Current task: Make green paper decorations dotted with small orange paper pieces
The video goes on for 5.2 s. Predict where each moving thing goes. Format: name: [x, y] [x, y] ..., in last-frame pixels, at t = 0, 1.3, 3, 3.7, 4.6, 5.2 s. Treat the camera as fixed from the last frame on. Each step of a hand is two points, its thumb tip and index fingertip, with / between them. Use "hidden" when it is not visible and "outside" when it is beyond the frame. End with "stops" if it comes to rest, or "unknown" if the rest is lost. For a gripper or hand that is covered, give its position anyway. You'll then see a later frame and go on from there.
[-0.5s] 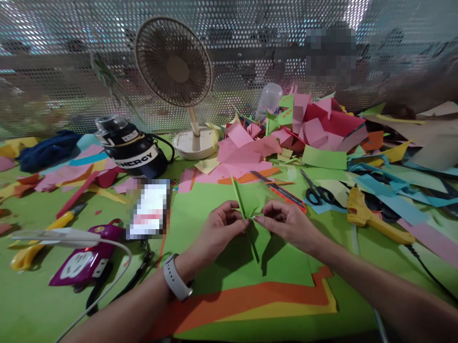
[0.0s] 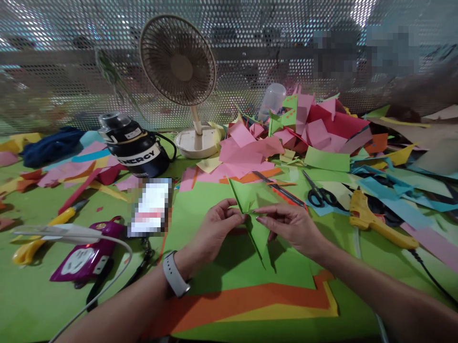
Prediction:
folded green paper decoration: [252, 218] [254, 224] [254, 228] [255, 223] [255, 219] [260, 213]
left hand: [249, 216]/[239, 204] [256, 218]/[246, 214] [258, 221]/[248, 210] [255, 220]/[244, 206] [258, 223]/[246, 203] [262, 228]/[253, 206]
right hand: [259, 221]/[253, 214] [260, 225]/[256, 218] [255, 226]/[263, 231] [257, 222]/[264, 228] [258, 220]/[264, 229] [257, 215]/[260, 217]

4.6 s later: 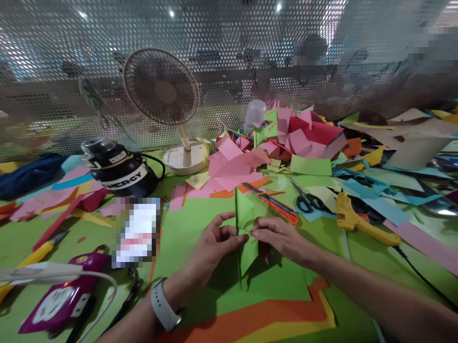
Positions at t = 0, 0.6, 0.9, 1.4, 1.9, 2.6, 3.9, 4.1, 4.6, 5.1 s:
folded green paper decoration: [245, 232] [249, 225] [251, 224] [251, 222] [249, 215] [253, 221] [247, 220] [250, 242] [256, 248] [257, 246]
left hand: [247, 236]/[236, 216] [252, 241]/[243, 218] [253, 244]/[242, 217] [255, 244]/[243, 220] [253, 240]/[240, 218] [259, 249]/[244, 220] [247, 237]/[243, 225] [243, 234]/[237, 218] [251, 242]/[239, 224] [252, 244]/[235, 226]
right hand: [248, 232]/[255, 241] [246, 228]/[250, 230] [245, 232]/[251, 239] [245, 233]/[253, 241] [246, 230]/[247, 233] [245, 236]/[246, 236] [252, 225]/[253, 225] [252, 230]/[253, 230] stops

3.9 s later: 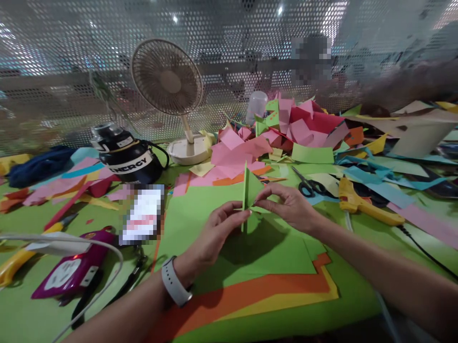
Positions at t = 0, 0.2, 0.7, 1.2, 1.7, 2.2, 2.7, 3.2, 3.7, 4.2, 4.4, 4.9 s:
folded green paper decoration: [250, 198] [253, 219] [259, 224] [260, 222] [259, 221] [259, 219] [259, 222] [258, 225] [261, 226] [261, 227] [262, 227] [259, 229]
left hand: [250, 213]/[246, 205] [246, 209]/[240, 198] [254, 217]/[242, 204] [255, 218]/[238, 205] [254, 217]/[237, 204] [254, 217]/[237, 200] [257, 218]/[242, 203] [255, 218]/[235, 204] [257, 218]/[236, 207] [257, 220]/[237, 209] [256, 221]/[234, 211] [259, 219]/[240, 208]
right hand: [255, 203]/[256, 204] [255, 207]/[256, 208] [255, 208]/[257, 208] [253, 208]/[258, 207] [251, 207]/[256, 206] [251, 206]/[259, 197] [249, 206]/[259, 197] [253, 207]/[256, 201] [250, 209]/[257, 206] [248, 208]/[257, 208] [248, 209]/[257, 209] [247, 212]/[255, 210]

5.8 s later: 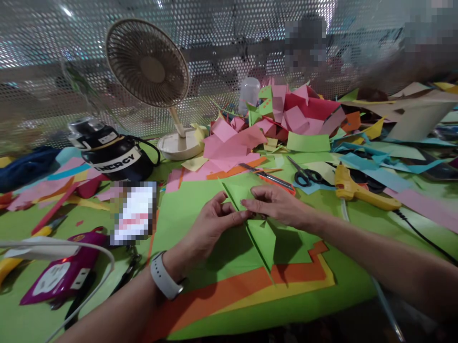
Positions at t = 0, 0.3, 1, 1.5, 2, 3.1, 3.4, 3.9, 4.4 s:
folded green paper decoration: [254, 223] [252, 223] [252, 219] [251, 218] [252, 219] [243, 215] [243, 215] [242, 215] [237, 191]
left hand: [251, 213]/[242, 198] [250, 214]/[243, 201] [249, 216]/[243, 205] [246, 212]/[235, 195] [247, 215]/[237, 196] [247, 210]/[236, 191] [247, 209]/[237, 191] [247, 210]/[236, 190] [237, 202]/[235, 205]
right hand: [240, 203]/[262, 209] [240, 203]/[257, 211] [238, 205]/[259, 209] [240, 199]/[261, 207] [245, 189]/[258, 200] [256, 207]/[260, 212] [250, 212]/[256, 216] [258, 200]/[259, 212] [261, 169]/[264, 181]

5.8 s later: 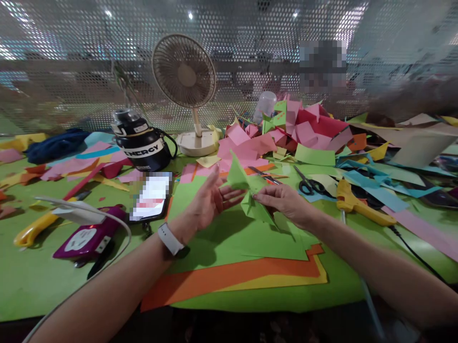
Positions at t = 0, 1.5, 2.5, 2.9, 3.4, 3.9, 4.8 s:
folded green paper decoration: [250, 194] [237, 196] [236, 187] [237, 186] [238, 187] [237, 188] [234, 190]
left hand: [229, 170]/[236, 178] [243, 187]/[242, 192] [251, 197]/[249, 192] [251, 197]/[247, 194] [252, 199]/[248, 195] [251, 199]/[247, 195] [250, 195]/[250, 194]
right hand: [252, 198]/[258, 208] [253, 217]/[243, 208] [251, 197]/[259, 207] [252, 194]/[260, 206] [251, 195]/[261, 207] [251, 195]/[259, 207] [248, 199]/[258, 210]

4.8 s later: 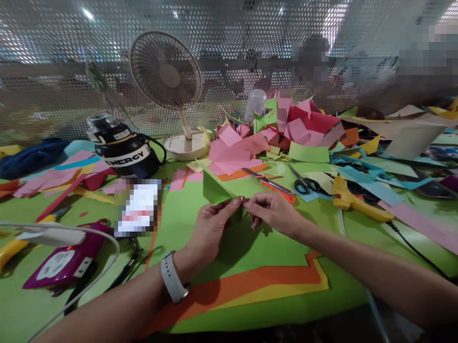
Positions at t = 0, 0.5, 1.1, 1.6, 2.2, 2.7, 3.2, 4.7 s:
folded green paper decoration: [226, 196] [221, 193] [224, 195] [222, 194] [227, 193] [225, 194] [224, 193] [241, 196]
left hand: [244, 201]/[244, 200] [241, 198]/[240, 195] [244, 201]/[244, 199] [242, 199]/[240, 198] [245, 202]/[241, 197] [245, 202]/[240, 201] [243, 201]/[239, 200] [258, 220]/[254, 214]
right hand: [241, 205]/[253, 216] [245, 204]/[246, 212] [241, 209]/[247, 219] [237, 211]/[248, 221] [243, 207]/[248, 217] [239, 214]/[249, 222] [241, 212]/[249, 221] [247, 205]/[251, 205]

